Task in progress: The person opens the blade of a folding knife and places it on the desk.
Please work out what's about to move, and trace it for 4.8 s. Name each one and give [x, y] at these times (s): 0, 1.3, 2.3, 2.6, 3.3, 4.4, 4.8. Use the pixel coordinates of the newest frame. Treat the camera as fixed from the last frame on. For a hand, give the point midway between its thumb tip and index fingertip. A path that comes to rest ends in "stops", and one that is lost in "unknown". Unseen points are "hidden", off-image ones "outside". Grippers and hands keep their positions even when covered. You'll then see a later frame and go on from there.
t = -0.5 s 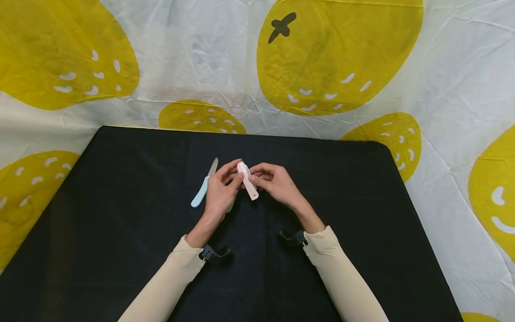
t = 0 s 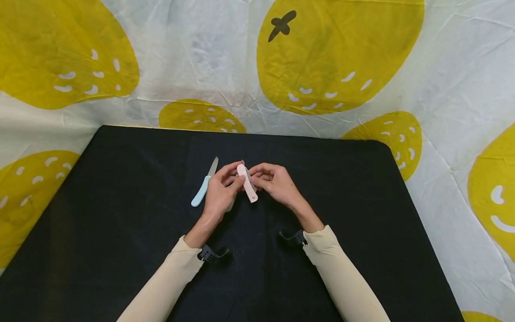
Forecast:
pink folding knife: [248, 183] [251, 187] [253, 182] [253, 181] [253, 177] [258, 179] [262, 183]
left hand: [249, 169] [247, 179] [243, 183] [243, 183] [245, 185] [256, 192] [260, 200]
right hand: [254, 177] [265, 172] [273, 165] [275, 163] [280, 161] [280, 154] [279, 156]

